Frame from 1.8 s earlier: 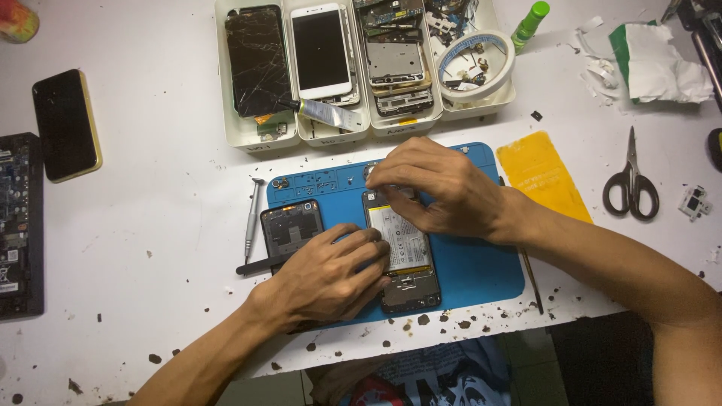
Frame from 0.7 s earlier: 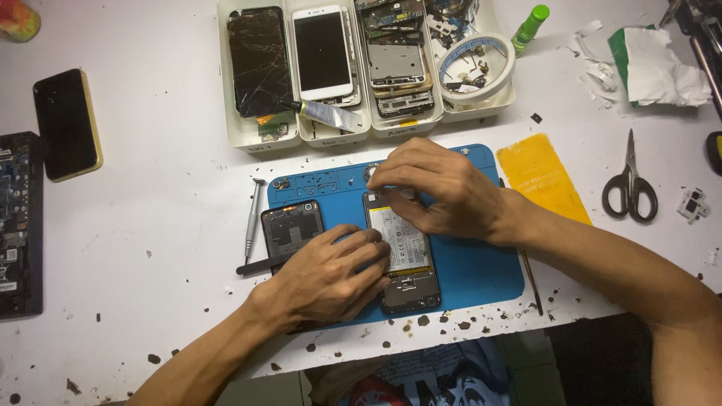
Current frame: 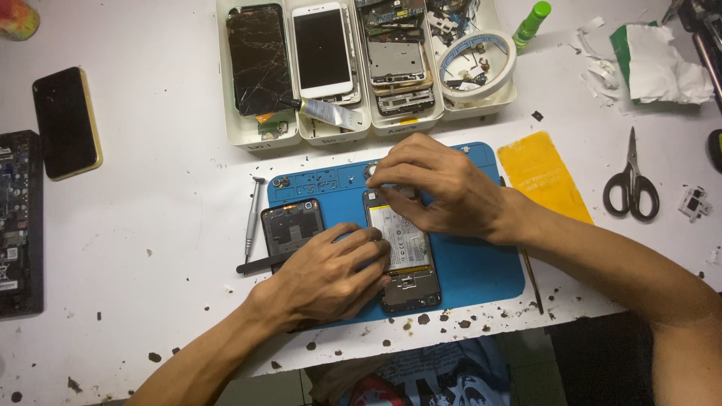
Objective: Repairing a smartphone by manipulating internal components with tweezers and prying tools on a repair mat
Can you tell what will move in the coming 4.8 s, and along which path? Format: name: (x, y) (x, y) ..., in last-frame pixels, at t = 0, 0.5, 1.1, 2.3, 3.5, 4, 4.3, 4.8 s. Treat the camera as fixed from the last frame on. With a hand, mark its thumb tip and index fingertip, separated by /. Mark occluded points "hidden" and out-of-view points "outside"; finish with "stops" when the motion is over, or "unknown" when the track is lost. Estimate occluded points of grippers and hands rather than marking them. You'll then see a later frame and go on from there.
black tweezers: (274, 261) (291, 249) (307, 237) (343, 206) (352, 207) (353, 209) (354, 211) (359, 211)
small black-handled screwdriver: (377, 188) (377, 184) (380, 184) (426, 173) (415, 193) (414, 195) (422, 189) (427, 184)
left hand: (389, 276)/(389, 262) (333, 242)/(341, 229) (299, 252)/(300, 242) (335, 210)/(345, 202) (341, 212)/(352, 208) stops
right hand: (379, 191)/(366, 188) (383, 185)/(368, 180) (389, 185)/(374, 177) (438, 171)/(437, 158) (426, 197)/(422, 190) (426, 199)/(423, 192) (431, 192)/(431, 184) (434, 184)/(436, 176)

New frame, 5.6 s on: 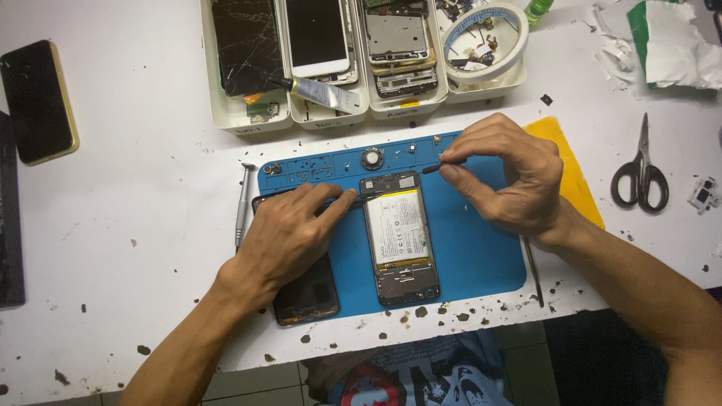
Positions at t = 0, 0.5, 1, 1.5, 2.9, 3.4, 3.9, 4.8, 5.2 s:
black tweezers: (357, 202) (352, 201) (244, 184) (266, 176) (315, 242) (331, 239) stops
small black-handled screwdriver: (433, 168) (433, 168) (431, 161) (429, 162) (435, 150) (419, 146) (402, 157) (405, 151) (390, 160)
left hand: (332, 203)/(352, 196) (328, 202)/(348, 197) (238, 187)/(244, 174) (254, 180)/(259, 169) (299, 245)/(311, 239) (322, 198)/(352, 181) (335, 173)/(373, 172) stops
right hand: (443, 165)/(447, 157) (441, 165)/(445, 154) (442, 157)/(450, 146) (440, 159)/(449, 147) (448, 143)/(452, 134) (434, 144)/(430, 136) (423, 159)/(418, 157) (423, 154)/(422, 153) (399, 157)/(399, 158)

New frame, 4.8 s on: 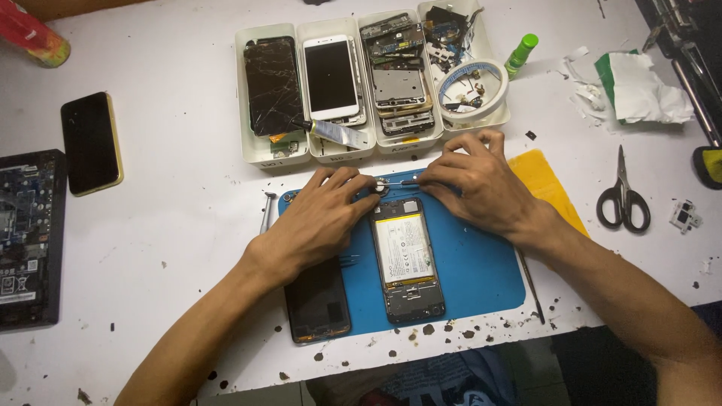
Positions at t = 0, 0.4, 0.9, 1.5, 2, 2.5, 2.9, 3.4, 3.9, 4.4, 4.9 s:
small black-handled screwdriver: (410, 182) (396, 189) (407, 188) (404, 188) (420, 179) (418, 197) (403, 187) (374, 195) (373, 197) stops
left hand: (343, 202)/(378, 200) (344, 203)/(379, 201) (346, 202)/(379, 200) (343, 202)/(379, 200) (339, 205)/(377, 200) (314, 199)/(351, 183) (319, 240)/(341, 232) (364, 267)/(381, 258) (372, 270)/(384, 259) stops
right hand: (425, 184)/(424, 183) (404, 186)/(404, 187) (424, 189)/(421, 187) (418, 186)/(419, 185) (438, 182)/(436, 180) (420, 196)/(412, 190) (405, 175)/(401, 171) (373, 185)/(371, 183) (372, 186)/(370, 185) (367, 197)/(362, 194) (369, 198)/(353, 184)

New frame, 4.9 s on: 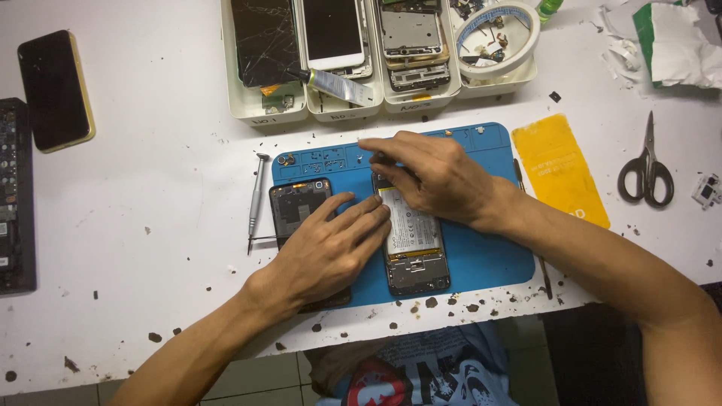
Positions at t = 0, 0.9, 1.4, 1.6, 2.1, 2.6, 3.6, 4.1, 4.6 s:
left hand: (375, 237)/(390, 226) (375, 236)/(388, 227) (375, 235)/(389, 226) (375, 234)/(390, 227) (366, 232)/(389, 227) (365, 233)/(389, 228) (364, 234)/(388, 227) (364, 228)/(377, 221) (314, 212)/(316, 179)
right hand: (376, 161)/(359, 145) (378, 161)/(359, 143) (380, 157)/(357, 147) (380, 162)/(351, 145) (378, 159)/(362, 157) (374, 160)/(364, 161) (371, 170)/(358, 161) (373, 160)/(365, 161) (377, 168)/(367, 158)

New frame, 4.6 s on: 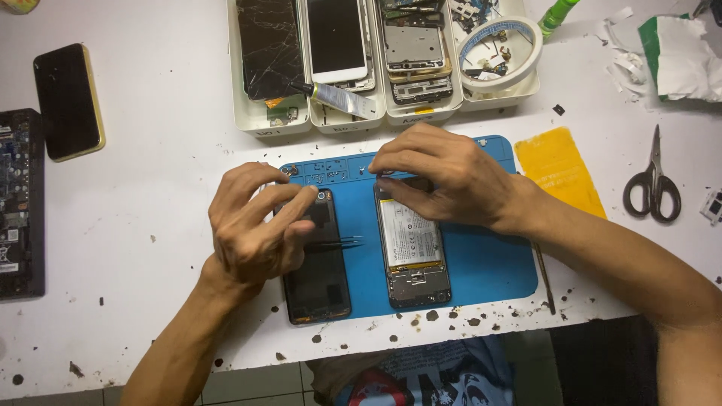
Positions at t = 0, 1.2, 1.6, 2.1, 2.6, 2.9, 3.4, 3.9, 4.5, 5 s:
left hand: (315, 226)/(318, 192) (301, 195)/(313, 210) (303, 197)/(319, 216) (307, 200)/(322, 218) stops

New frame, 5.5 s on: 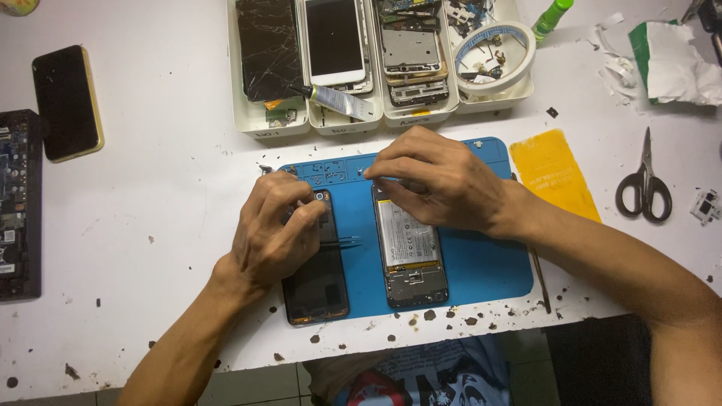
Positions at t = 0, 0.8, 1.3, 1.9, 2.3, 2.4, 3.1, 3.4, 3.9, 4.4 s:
black tweezers: (324, 245) (324, 245) (317, 252) (334, 204) (338, 195) (338, 195) (342, 199) (343, 200) (340, 197) (282, 188)
small black-handled screwdriver: (375, 180) (373, 180) (378, 178) (394, 180) (397, 176) (397, 176) (396, 182) (394, 185) (398, 180) (401, 171)
left hand: (311, 196)/(321, 215) (319, 239)/(322, 215) (325, 259)/(328, 226) (320, 206)/(328, 203) (326, 198)/(331, 195) (327, 197)/(332, 196) (331, 200)/(338, 196) (332, 202)/(339, 198) (328, 198)/(336, 195) (277, 190)/(278, 185)
right hand: (377, 181)/(366, 179) (379, 181)/(359, 175) (383, 181)/(366, 175) (396, 183)/(381, 176) (402, 180)/(387, 170) (403, 179)/(388, 169) (401, 185)/(391, 176) (399, 189)/(388, 180) (404, 182)/(396, 174) (413, 171)/(407, 156)

